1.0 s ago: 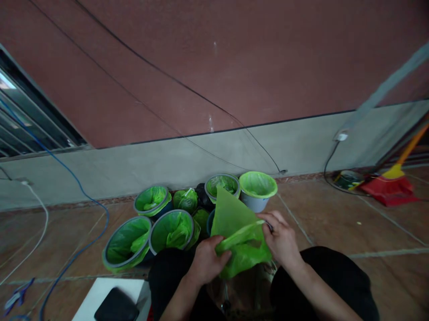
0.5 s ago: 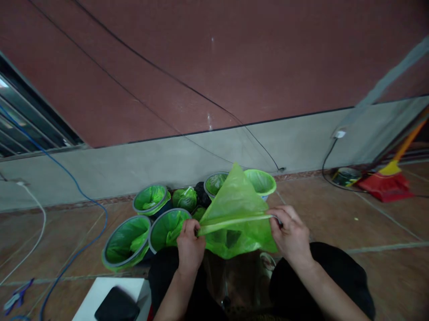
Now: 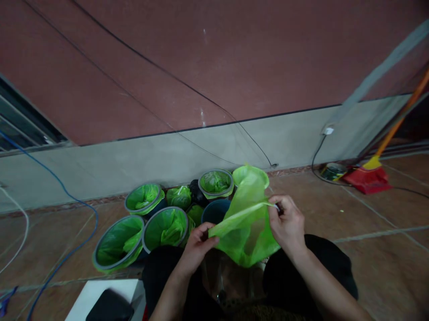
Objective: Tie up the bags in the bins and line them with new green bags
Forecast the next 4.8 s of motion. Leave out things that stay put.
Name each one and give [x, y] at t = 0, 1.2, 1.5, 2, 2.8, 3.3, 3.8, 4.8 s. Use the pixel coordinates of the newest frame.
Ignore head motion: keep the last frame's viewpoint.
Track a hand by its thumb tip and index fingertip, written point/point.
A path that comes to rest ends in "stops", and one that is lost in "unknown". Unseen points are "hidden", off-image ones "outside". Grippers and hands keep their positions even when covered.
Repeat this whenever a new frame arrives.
green plastic bin bag: [248, 221] [270, 204] [286, 195] [290, 197] [265, 217] [265, 204] [287, 135] [238, 207]
left hand: [220, 239]/[219, 236] [218, 213]/[221, 207] [226, 211]/[227, 205] [231, 210]/[234, 206] [216, 215]/[215, 205] [209, 215]/[208, 214] [193, 190]/[195, 188] [184, 207]/[186, 203]
right hand: [273, 206]/[269, 205] [231, 210]/[223, 196] [234, 205]/[228, 209] [255, 209]/[234, 199] [307, 187]/[289, 174] [330, 179]/[318, 172] unknown

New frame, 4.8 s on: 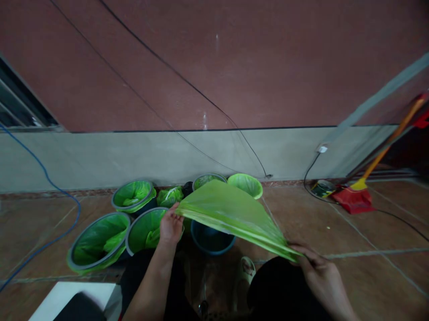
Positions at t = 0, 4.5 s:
green plastic bin bag: [231, 216] [218, 230]
left hand: [176, 210]/[178, 206] [216, 224]/[209, 209]
right hand: [295, 253]/[286, 250] [231, 225]/[229, 226]

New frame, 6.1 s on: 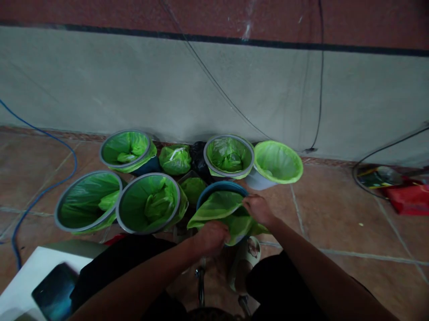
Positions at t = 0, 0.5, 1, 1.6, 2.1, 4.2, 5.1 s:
green plastic bin bag: [225, 217] [232, 228] [230, 227] [230, 229] [235, 224] [233, 226] [230, 226]
left hand: [222, 241]/[225, 248] [217, 245]/[221, 235] [210, 199]/[210, 193] [218, 196]/[219, 198] [203, 191]/[204, 192] [207, 192]/[210, 191] [212, 192]/[212, 194]
right hand: [245, 204]/[242, 207] [253, 194]/[252, 198] [245, 196]/[243, 203] [233, 197]/[231, 201] [252, 197]/[253, 197] [242, 200]/[238, 183] [236, 199]/[235, 188]

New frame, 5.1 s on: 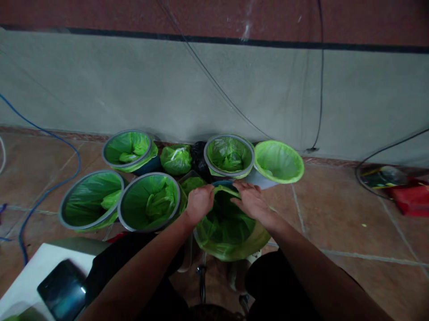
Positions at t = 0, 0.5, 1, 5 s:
green plastic bin bag: [229, 226] [233, 223] [231, 221] [224, 215]
left hand: [212, 191]/[211, 193] [198, 195]/[201, 196] [217, 190]/[216, 190] [202, 230]/[201, 227]
right hand: [235, 199]/[235, 188] [255, 190]/[253, 195] [243, 194]/[242, 197] [250, 228]/[252, 235]

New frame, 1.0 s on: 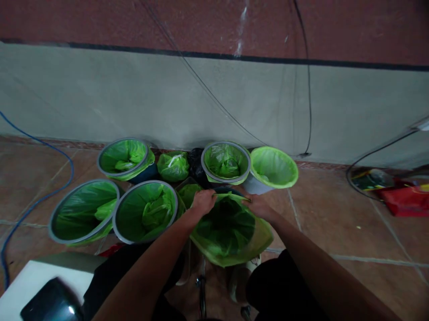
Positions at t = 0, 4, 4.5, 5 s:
green plastic bin bag: [230, 228] [223, 223] stops
left hand: [215, 197]/[214, 197] [201, 239]/[200, 235] [204, 244]/[206, 247] [210, 257]/[208, 251]
right hand: [241, 200]/[240, 204] [248, 235]/[251, 242] [249, 243]/[248, 248] [239, 257]/[242, 253]

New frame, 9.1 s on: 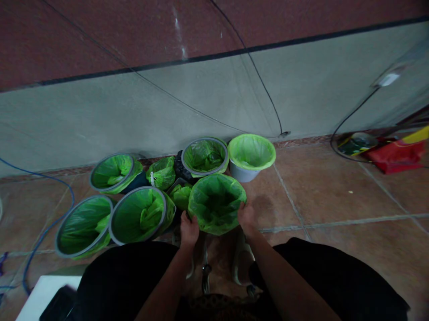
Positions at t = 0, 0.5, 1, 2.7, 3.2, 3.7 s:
left hand: [193, 216]/[187, 210] [194, 208]/[194, 204] [227, 230]/[229, 222] [232, 234]/[235, 231] [207, 231]/[213, 223] [229, 225]/[230, 227]
right hand: [243, 203]/[242, 203] [236, 216]/[238, 212] [248, 214]/[248, 213] [239, 212]/[237, 210] unknown

